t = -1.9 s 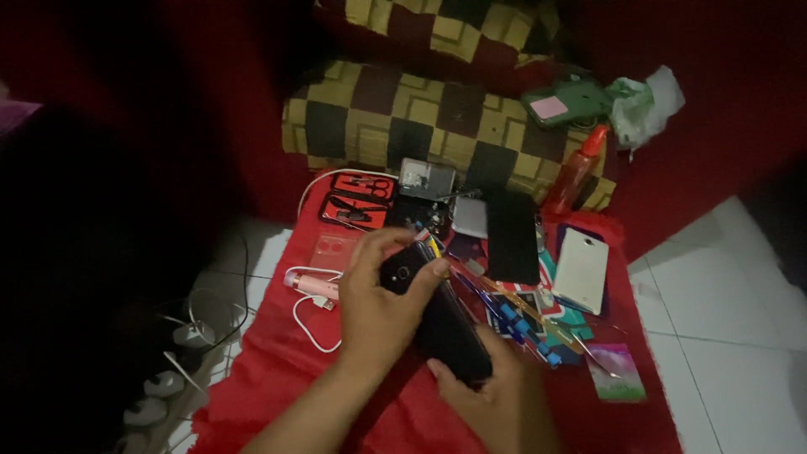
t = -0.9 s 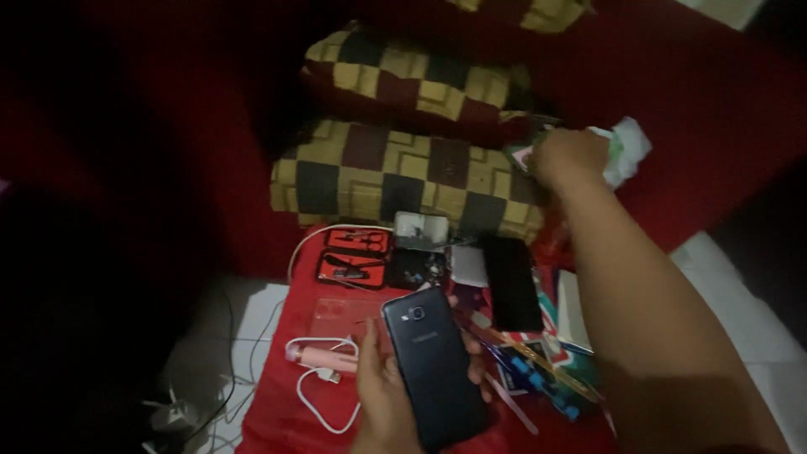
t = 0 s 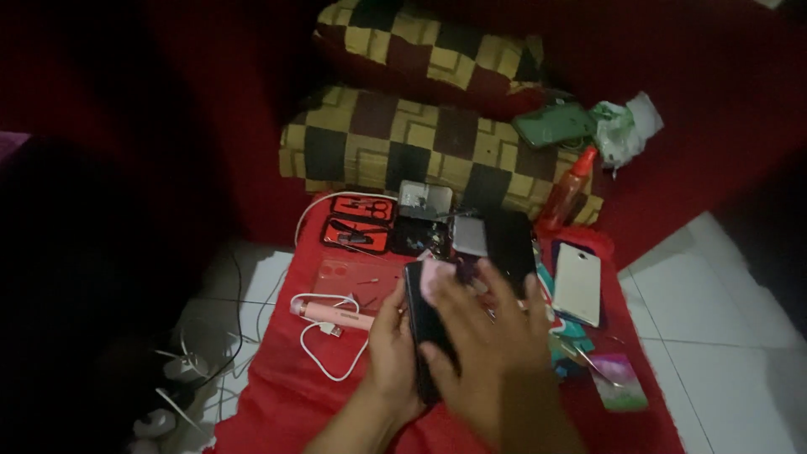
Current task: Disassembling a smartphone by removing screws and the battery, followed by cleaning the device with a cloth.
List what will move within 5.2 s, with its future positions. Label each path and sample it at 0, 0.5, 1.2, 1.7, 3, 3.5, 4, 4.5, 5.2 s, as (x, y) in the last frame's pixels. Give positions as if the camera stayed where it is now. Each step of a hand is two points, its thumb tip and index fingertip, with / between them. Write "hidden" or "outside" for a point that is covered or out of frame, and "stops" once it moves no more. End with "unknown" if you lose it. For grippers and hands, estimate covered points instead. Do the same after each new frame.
dark Samsung smartphone: (432, 330) (450, 343) (451, 346) (457, 350) (446, 339) (439, 322) (429, 297) (429, 291) (414, 296)
small pink cleaning cloth: (436, 279) (465, 289) (464, 315) (477, 303) (463, 320) (476, 316) (469, 343) (499, 333) (442, 341)
left hand: (397, 289)/(439, 278) (420, 305)/(464, 298) (415, 303)/(455, 295) (423, 303)/(458, 291) (412, 295)/(443, 284) (397, 276)/(442, 268) (384, 270)/(435, 266) (376, 265)/(445, 252) (370, 262)/(439, 263)
right hand: (432, 357)/(433, 296) (444, 357)/(454, 299) (432, 396)/(447, 313) (439, 388)/(460, 299) (442, 404)/(449, 303) (446, 395)/(453, 302) (461, 363)/(462, 327) (488, 329)/(491, 311) (406, 423)/(430, 332)

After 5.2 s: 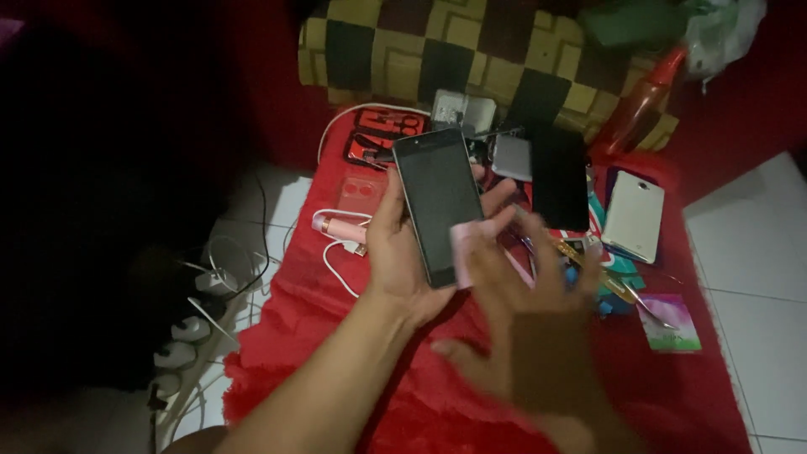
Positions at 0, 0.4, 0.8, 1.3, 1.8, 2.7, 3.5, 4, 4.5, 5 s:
dark Samsung smartphone: (443, 206) (450, 201) (456, 218) (476, 240) (488, 242) (495, 265) (505, 270) (520, 302) (519, 300) (515, 274)
small pink cleaning cloth: (472, 252) (446, 255) (436, 271) (499, 215) (480, 240) (528, 208) (524, 266) (525, 246) (505, 258) (529, 238)
left hand: (395, 166)/(475, 167) (402, 167)/(489, 165) (413, 173)/(489, 171) (385, 188)/(496, 193) (407, 191)/(504, 207) (433, 205)/(514, 204) (426, 197)/(535, 219) (480, 222)/(557, 270) (480, 227)/(540, 257) (487, 227)/(512, 227)
right hand: (426, 337)/(458, 248) (412, 361)/(443, 251) (410, 369)/(429, 260) (454, 318)/(489, 213) (447, 333)/(474, 224) (483, 302)/(523, 194) (522, 277)/(529, 273) (532, 257)/(539, 248) (525, 264)/(534, 247) (530, 250)/(532, 227)

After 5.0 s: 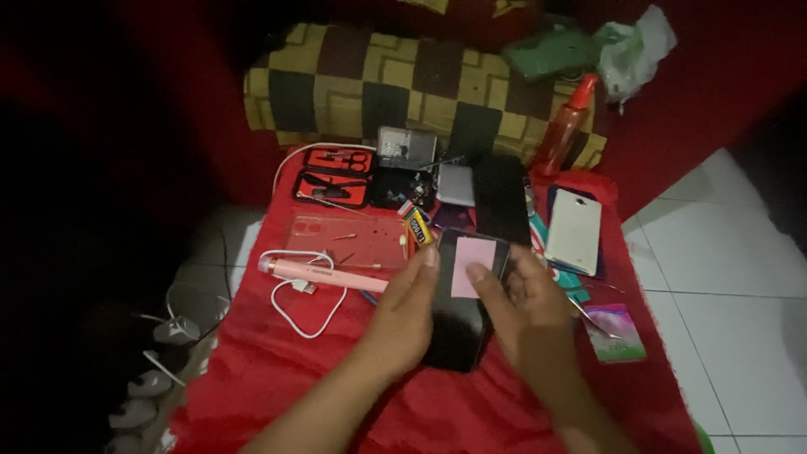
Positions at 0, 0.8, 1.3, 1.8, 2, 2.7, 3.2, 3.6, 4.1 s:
dark Samsung smartphone: (463, 303) (462, 318) (455, 321) (464, 326) (461, 326) (449, 311) (439, 294) (386, 262) (375, 261)
small pink cleaning cloth: (473, 267) (489, 263) (453, 303) (462, 271) (446, 296) (446, 310) (449, 275) (423, 267) (422, 279)
left hand: (431, 260)/(459, 257) (422, 253)/(470, 246) (410, 246)/(470, 231) (430, 254)/(483, 237) (431, 256)/(485, 235) (402, 236)/(460, 215) (389, 240)/(471, 245) (340, 226)/(403, 204) (327, 229)/(398, 211)
right hand: (474, 278)/(476, 255) (484, 289)/(469, 287) (470, 296)/(450, 304) (469, 271)/(443, 298) (453, 295)/(437, 293) (457, 310)/(440, 292) (445, 291)/(446, 260) (395, 356)/(407, 279) (421, 358)/(403, 286)

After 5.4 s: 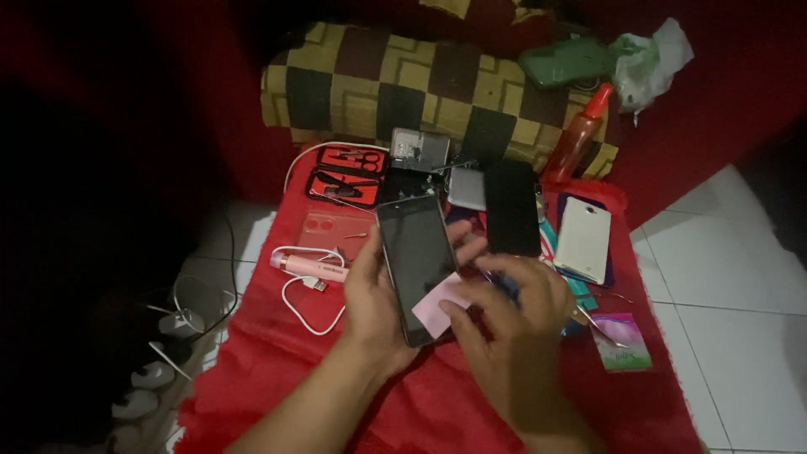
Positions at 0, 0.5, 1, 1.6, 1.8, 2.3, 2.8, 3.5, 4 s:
dark Samsung smartphone: (421, 267) (397, 261) (405, 265) (404, 261) (396, 258) (406, 260) (446, 308) (408, 248) (414, 251)
small pink cleaning cloth: (441, 305) (413, 292) (433, 312) (432, 278) (417, 283) (411, 292) (448, 238) (531, 260) (563, 205)
left hand: (373, 226)/(446, 215) (353, 227)/(405, 208) (362, 230)/(416, 213) (357, 227)/(416, 211) (351, 223)/(405, 207) (317, 232)/(426, 219) (386, 244)/(451, 228) (347, 214)/(388, 193) (370, 225)/(399, 215)
right hand: (442, 311)/(450, 286) (433, 329)/(413, 296) (444, 328)/(433, 314) (438, 324)/(431, 280) (425, 340)/(422, 279) (395, 392)/(404, 291) (453, 282)/(450, 236) (537, 268)/(561, 235) (561, 222)/(581, 186)

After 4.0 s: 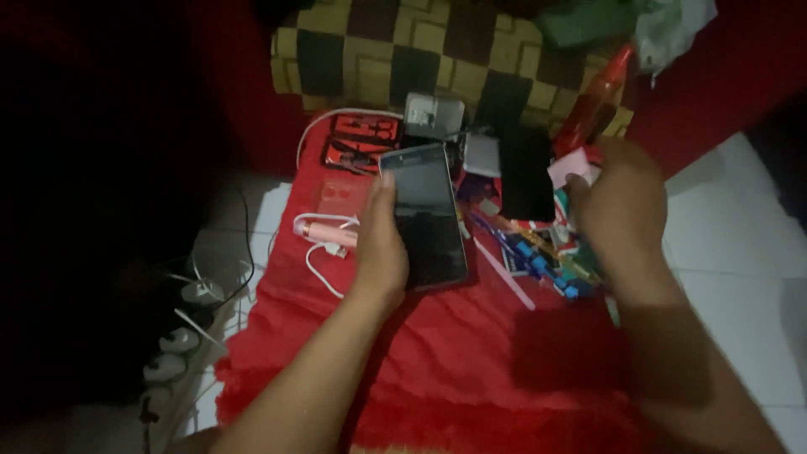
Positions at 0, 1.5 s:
dark Samsung smartphone: (425, 217) (476, 312)
left hand: (382, 191)/(408, 182) (460, 339)/(466, 288)
right hand: (569, 187)/(588, 151) (494, 339)/(484, 298)

